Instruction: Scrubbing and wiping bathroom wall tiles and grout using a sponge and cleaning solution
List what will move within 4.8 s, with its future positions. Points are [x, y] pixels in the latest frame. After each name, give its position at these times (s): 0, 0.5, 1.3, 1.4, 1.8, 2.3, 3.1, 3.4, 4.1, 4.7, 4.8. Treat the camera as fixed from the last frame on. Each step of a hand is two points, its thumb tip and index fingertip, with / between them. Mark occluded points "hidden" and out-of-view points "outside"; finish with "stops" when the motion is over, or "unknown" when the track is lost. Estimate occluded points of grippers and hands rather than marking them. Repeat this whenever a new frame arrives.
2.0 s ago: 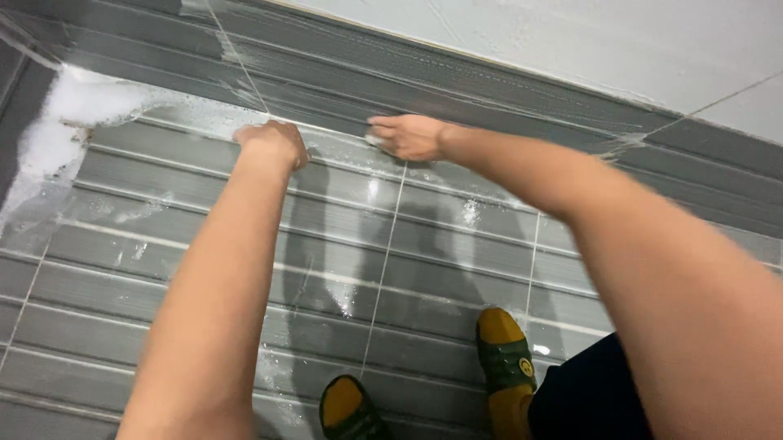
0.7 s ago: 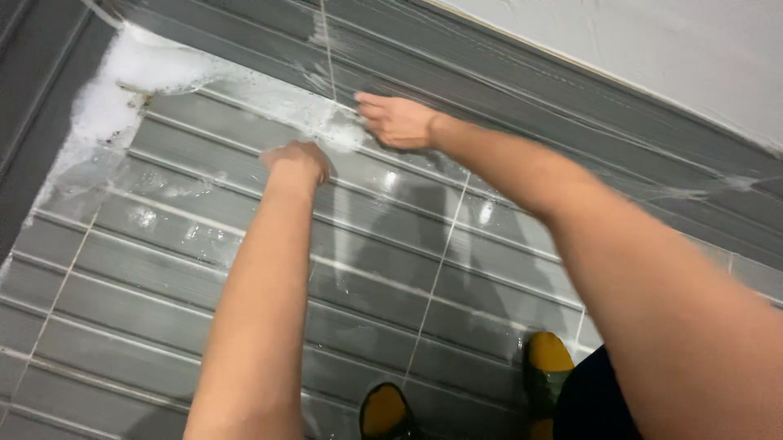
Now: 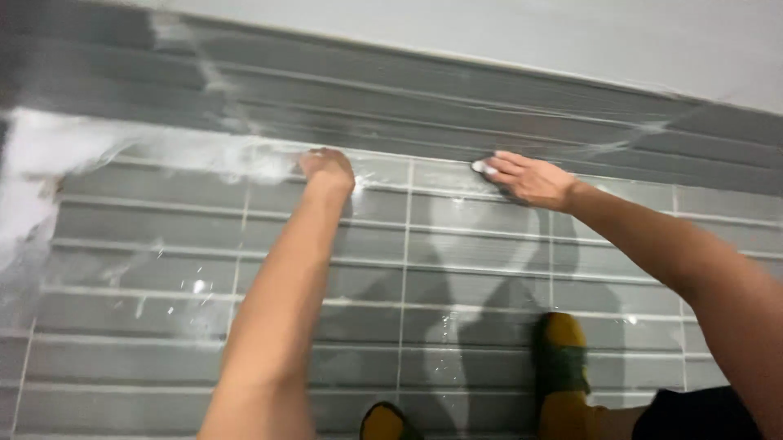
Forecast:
yellow sponge: [485, 169] [598, 169] [558, 105] [523, 83] [586, 91] [737, 89] outside outside [597, 42] [624, 51] [671, 69]
left hand: [342, 173]/[328, 155] [354, 177]/[349, 164] outside outside outside outside [538, 51]/outside [542, 38]/outside outside [552, 26]/outside [545, 28]/outside
right hand: [505, 184]/[497, 178] [583, 181]/[594, 166] [541, 115]/[573, 112] [508, 93]/[534, 80] [560, 99]/[592, 91] [715, 103]/[744, 99] [766, 124]/outside outside [556, 61]/[598, 48] [596, 69]/[617, 53] [640, 84]/[658, 72]

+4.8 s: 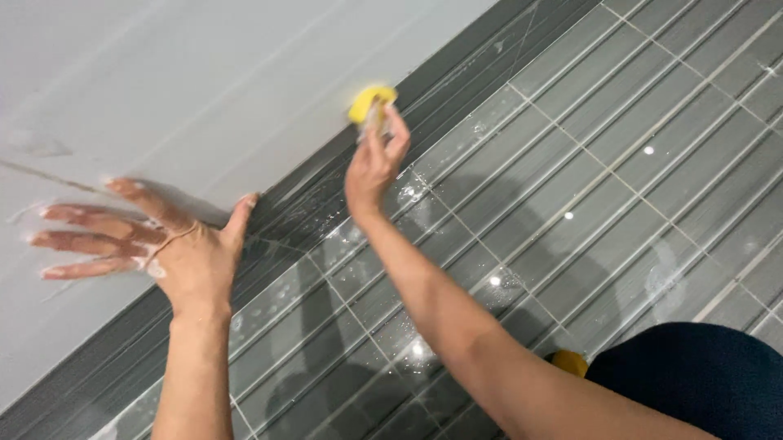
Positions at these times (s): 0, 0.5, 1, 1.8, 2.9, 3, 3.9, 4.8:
yellow sponge: [372, 105] [364, 95] [354, 83] outside [205, 164] [246, 117] hidden [173, 119]
left hand: [264, 188]/[113, 186] [255, 198]/[108, 199] [220, 200]/[102, 206] [227, 199]/[73, 207] [257, 204]/[104, 209] [256, 206]/[104, 217] [260, 206]/[111, 208] [261, 193]/[113, 197]
right hand: [369, 129]/[366, 118] outside [348, 119]/[349, 98] [472, 6]/outside [241, 163]/[215, 169] [266, 138]/[258, 132] outside [213, 121]/[175, 122]

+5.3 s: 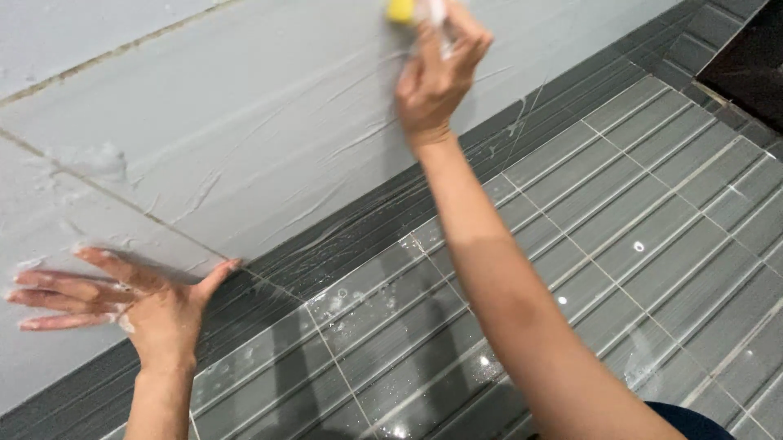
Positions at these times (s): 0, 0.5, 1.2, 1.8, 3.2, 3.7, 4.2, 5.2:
yellow sponge: [406, 9] [377, 11] [329, 15] [249, 97] outside [185, 147] outside [224, 73]
left hand: [247, 263]/[82, 259] [236, 270]/[78, 269] [255, 264]/[98, 265] [221, 246]/[39, 259] [187, 292]/outside [140, 262]/outside [180, 294]/outside [219, 246]/outside
right hand: [434, 49]/[436, 11] outside [329, 74]/[333, 34] [280, 140]/[262, 110] [461, 50]/[478, 0] [211, 154]/[191, 136] [526, 7]/outside [252, 110]/[226, 80]

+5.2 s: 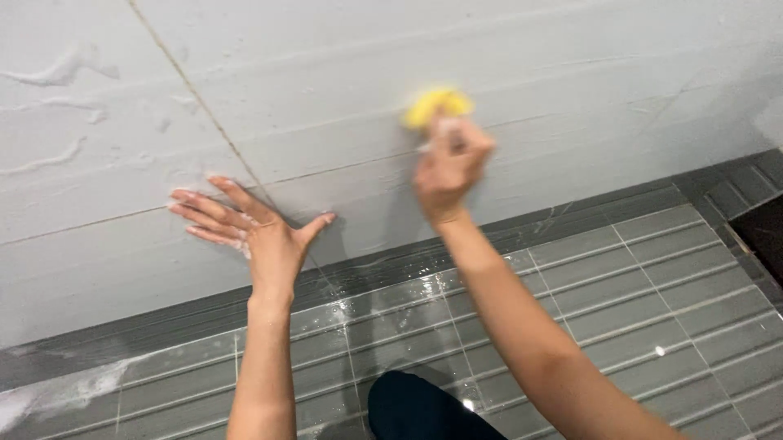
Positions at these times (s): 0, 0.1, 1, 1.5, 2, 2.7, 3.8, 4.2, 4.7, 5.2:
yellow sponge: [437, 110] [486, 98] [551, 59] [462, 44] [137, 139] [635, 13] outside outside outside outside
left hand: [344, 214]/[215, 184] [344, 218]/[217, 187] [309, 220]/[140, 221] [313, 221]/[146, 219] [288, 220]/[159, 190] [321, 215]/[158, 195] [325, 209]/[176, 181] stops
right hand: [439, 138]/[438, 115] [466, 132]/[485, 99] [542, 103]/[558, 58] [444, 100]/[461, 56] [148, 175]/[131, 134] [600, 68]/[629, 25] [380, 45]/outside [161, 16]/outside outside outside

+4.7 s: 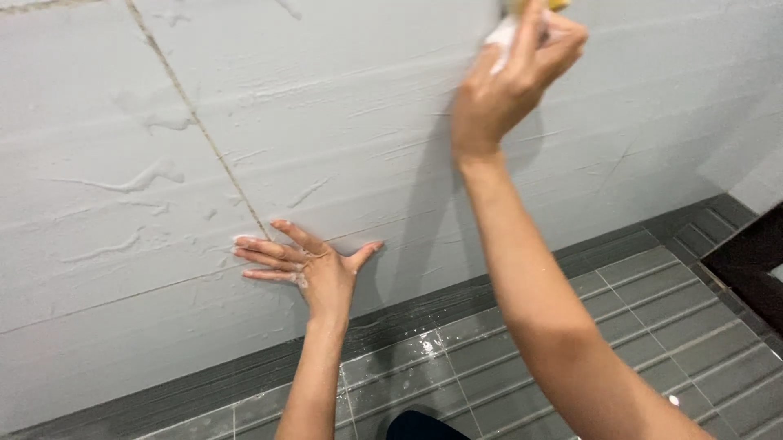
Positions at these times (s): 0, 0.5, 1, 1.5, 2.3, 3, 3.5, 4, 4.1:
yellow sponge: [536, 5] [343, 19] [280, 41] outside outside [563, 1] [502, 19] [673, 38] [677, 43]
right hand: [504, 47]/outside [363, 70]/[361, 54] [313, 72]/[281, 35] [635, 23]/outside [616, 36]/outside outside [496, 74]/[513, 39] [648, 71]/[670, 47] [658, 70]/[684, 47]

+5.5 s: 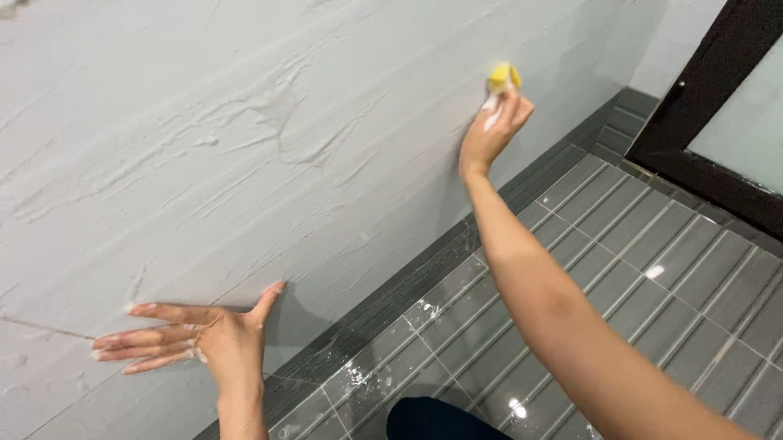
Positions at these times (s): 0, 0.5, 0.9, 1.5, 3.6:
yellow sponge: [503, 79] [391, 91] [446, 132] [451, 94] hidden
left hand: [292, 287]/[136, 314] [291, 286]/[137, 315] [291, 290]/[135, 313] [291, 289]/[140, 314] [286, 286]/[153, 305]
right hand: [494, 106]/[494, 90] [401, 120]/[401, 100] [440, 148]/[446, 143] [446, 121]/[453, 100] outside

